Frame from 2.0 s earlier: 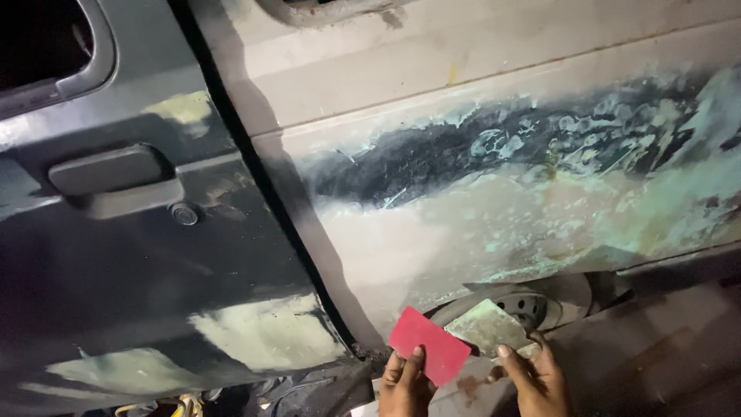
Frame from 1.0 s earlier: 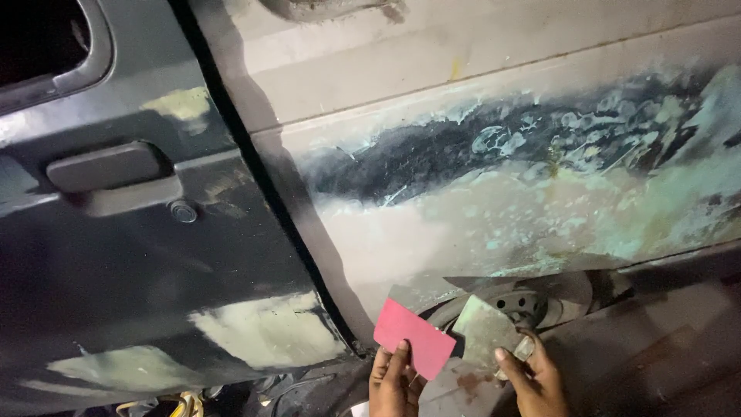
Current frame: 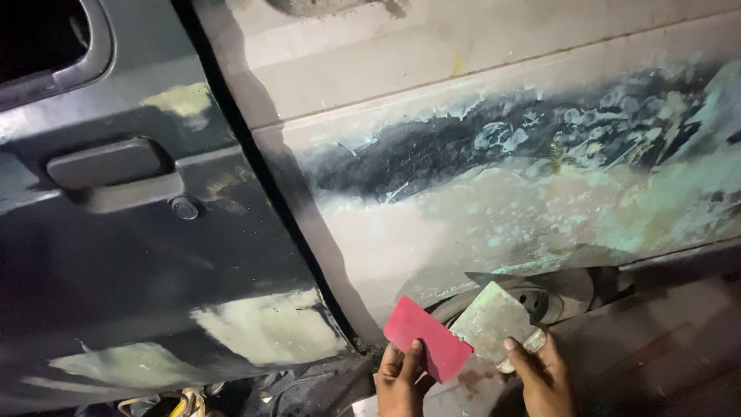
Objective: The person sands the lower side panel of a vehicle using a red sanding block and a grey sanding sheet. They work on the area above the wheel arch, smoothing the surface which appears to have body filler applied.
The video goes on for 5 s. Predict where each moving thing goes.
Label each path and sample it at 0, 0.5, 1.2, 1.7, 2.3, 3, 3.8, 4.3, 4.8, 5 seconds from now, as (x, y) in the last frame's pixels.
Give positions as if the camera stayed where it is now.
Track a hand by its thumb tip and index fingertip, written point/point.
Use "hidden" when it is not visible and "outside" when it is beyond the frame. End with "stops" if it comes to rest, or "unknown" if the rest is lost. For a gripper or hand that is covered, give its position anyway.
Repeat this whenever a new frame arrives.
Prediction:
grey-green scraper sheet: (497, 326) (485, 337) (504, 330) (508, 333) (506, 324) (487, 339) (477, 356) (491, 329) (536, 343) (511, 336)
left hand: (418, 337)/(419, 330) (417, 339)/(415, 358) (427, 346)/(429, 334) (439, 351)/(441, 348) (427, 345)/(422, 360) (423, 345)/(418, 356) (420, 343)/(419, 359) (407, 341)/(413, 347) (411, 349)/(415, 350) (419, 348)/(415, 351)
right hand: (511, 343)/(513, 327) (498, 352)/(499, 334) (522, 347)/(520, 348) (521, 341)/(526, 343) (521, 343)/(525, 328) (499, 360)/(500, 347) (498, 366)/(501, 364) (542, 361)/(507, 329) (545, 343)/(548, 335) (518, 355)/(516, 349)

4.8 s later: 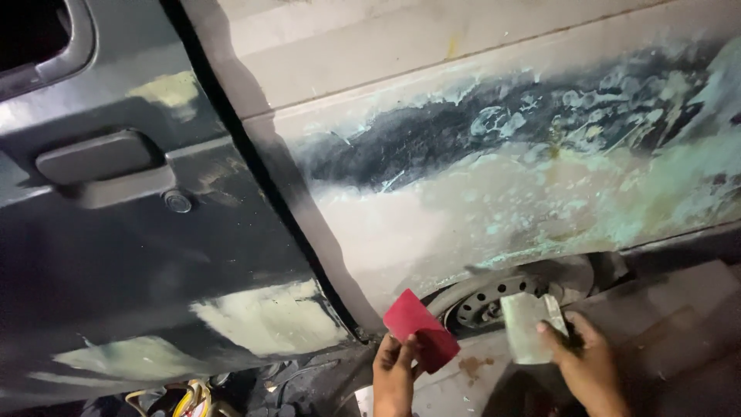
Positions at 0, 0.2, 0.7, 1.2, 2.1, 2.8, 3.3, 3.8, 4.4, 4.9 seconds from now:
red rectangular card: (421, 331) (424, 327) (456, 340) (447, 357) (459, 339) (462, 363) (464, 381) (473, 368) (424, 348) (437, 344)
grey-green scraper sheet: (533, 327) (508, 320) (500, 349) (486, 330) hidden (418, 185) (442, 254) (445, 226) (491, 331) (507, 332)
left hand: (409, 336)/(413, 337) (417, 335)/(413, 338) (435, 356)/(454, 340) (429, 346)/(433, 340) (445, 348)/(455, 333) unknown
right hand: (542, 326)/(544, 319) (515, 339)/(513, 334) (511, 348)/(504, 347) (502, 350)/(508, 335) unknown

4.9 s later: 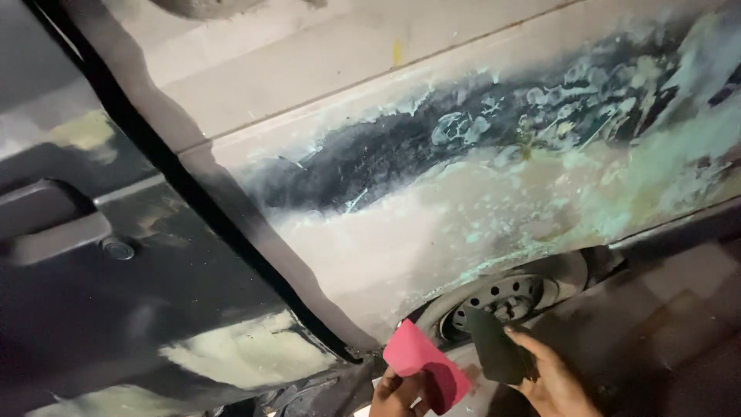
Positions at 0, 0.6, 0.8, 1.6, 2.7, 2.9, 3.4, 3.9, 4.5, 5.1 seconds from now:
red rectangular card: (426, 366) (423, 346) (423, 349) (417, 354) (422, 360) (435, 368) (428, 362) (377, 385) (394, 381) (399, 369)
grey-green scraper sheet: (498, 346) (486, 352) (482, 354) (481, 347) (484, 344) (487, 344) (500, 327) (474, 354) (461, 373) (428, 393)
left hand: (423, 373)/(416, 361) (423, 356)/(419, 339) (421, 362)/(419, 339) (421, 363)/(415, 350) (428, 368)/(424, 352) (443, 374)/(444, 353) (419, 374)/(409, 350) (365, 372)/(418, 347) (361, 359)/(409, 337) (361, 360)/(414, 343)
right hand: (509, 332)/(497, 325) (502, 339)/(507, 334) (495, 342)/(499, 339) (491, 337)/(497, 337) (501, 352)/(491, 362) (501, 349)/(499, 356) (523, 346)/(517, 339) (485, 350)/(491, 327) (479, 363)/(480, 347) outside/(418, 413)

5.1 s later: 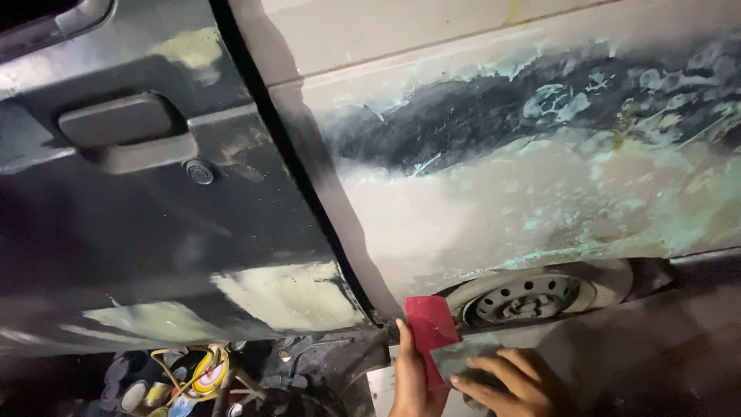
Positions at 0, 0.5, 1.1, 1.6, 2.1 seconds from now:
red rectangular card: (432, 336) (443, 347) (449, 348) (438, 348) (466, 348)
grey-green scraper sheet: (465, 361) (472, 335) (480, 329) (518, 334) (511, 352)
left hand: (396, 320)/(450, 315) (410, 324)/(468, 318) (415, 325)/(471, 322) (423, 319)/(439, 322) (456, 347)/(452, 336)
right hand: (475, 395)/(453, 378) (495, 354)/(461, 347) (500, 353)/(470, 341) (532, 332)/(535, 328) (513, 341)/(509, 325)

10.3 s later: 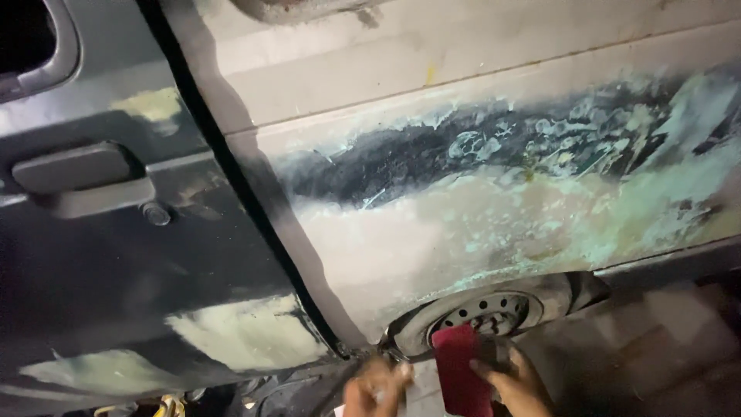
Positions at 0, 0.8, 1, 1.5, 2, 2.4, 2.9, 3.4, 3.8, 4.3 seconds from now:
red rectangular card: (462, 371) (437, 376) (417, 364) (405, 352) (423, 343) (406, 339) (385, 346) (424, 372) (385, 359) (401, 357)
grey-green scraper sheet: (491, 353) (467, 370) (460, 374) (461, 374) (477, 351) (486, 346) (475, 353) (468, 386) (494, 355) (415, 351)
left hand: (404, 353)/(393, 365) (431, 376)/(428, 380) (409, 369)/(406, 361) (387, 342)/(390, 345) (422, 363)/(405, 353) (410, 360)/(398, 331) (364, 340)/(367, 336) (409, 384)/(420, 367) (378, 375)/(387, 362) (396, 361)/(393, 356)
right hand: (471, 359)/(481, 346) (449, 360)/(457, 346) (462, 356)/(483, 341) (468, 366)/(468, 348) (494, 347)/(488, 343) (498, 340)/(501, 332) (488, 355)/(479, 346) (477, 363)/(466, 363) (501, 347)/(502, 345) (447, 361)/(422, 348)

